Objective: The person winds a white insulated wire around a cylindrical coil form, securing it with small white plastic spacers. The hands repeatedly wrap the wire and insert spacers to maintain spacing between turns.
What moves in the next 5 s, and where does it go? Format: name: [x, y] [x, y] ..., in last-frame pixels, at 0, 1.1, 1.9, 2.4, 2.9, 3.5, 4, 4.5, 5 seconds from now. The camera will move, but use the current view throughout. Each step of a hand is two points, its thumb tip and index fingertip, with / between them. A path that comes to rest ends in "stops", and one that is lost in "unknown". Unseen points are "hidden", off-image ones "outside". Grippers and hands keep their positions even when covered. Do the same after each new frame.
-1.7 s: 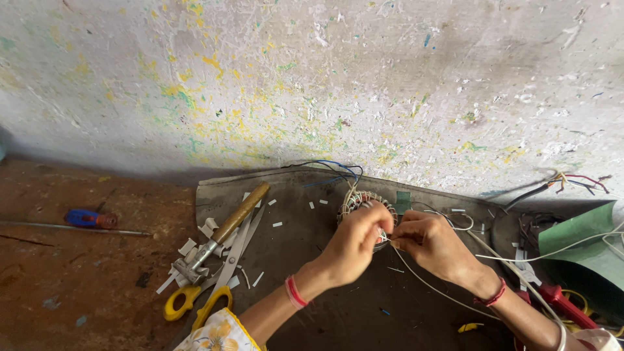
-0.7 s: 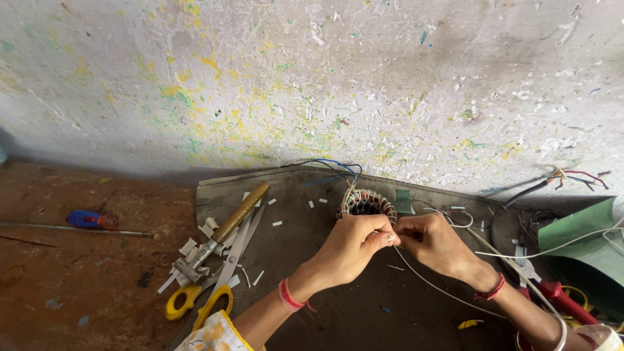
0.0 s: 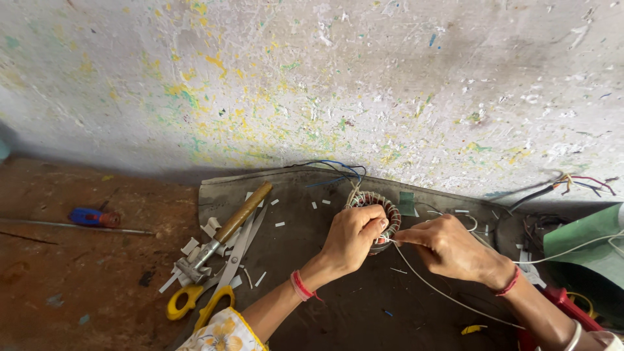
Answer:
white binding cord: [396, 247] [397, 245] [397, 244] [396, 243] [394, 240] [396, 238] [395, 240] [398, 225] [397, 240]
left hand: [385, 219]/[377, 229] [382, 238]/[387, 230] [389, 238]/[374, 239] [391, 233]/[372, 236] [394, 230]/[392, 230] [393, 232]/[389, 233] [392, 230]/[391, 235] [391, 228]/[390, 227] [389, 227]/[393, 237]
right hand: [423, 248]/[396, 236] [419, 249]/[399, 237] [428, 248]/[395, 234] [425, 252]/[397, 237] [415, 268]/[407, 257] [408, 230]/[401, 224] [415, 234]/[405, 227] [395, 256]/[379, 245] [403, 243]/[401, 243]

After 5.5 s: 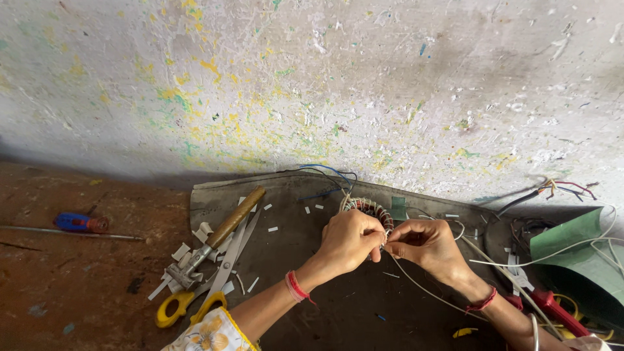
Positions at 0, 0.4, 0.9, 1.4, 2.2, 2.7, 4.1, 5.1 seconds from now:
right hand: [391, 248]/[390, 241] [390, 246]/[390, 239] [392, 244]/[391, 236] [393, 244]/[390, 238] [390, 247]/[392, 237] [381, 255]/[388, 238] [388, 244]/[387, 240] [387, 249]/[390, 242]

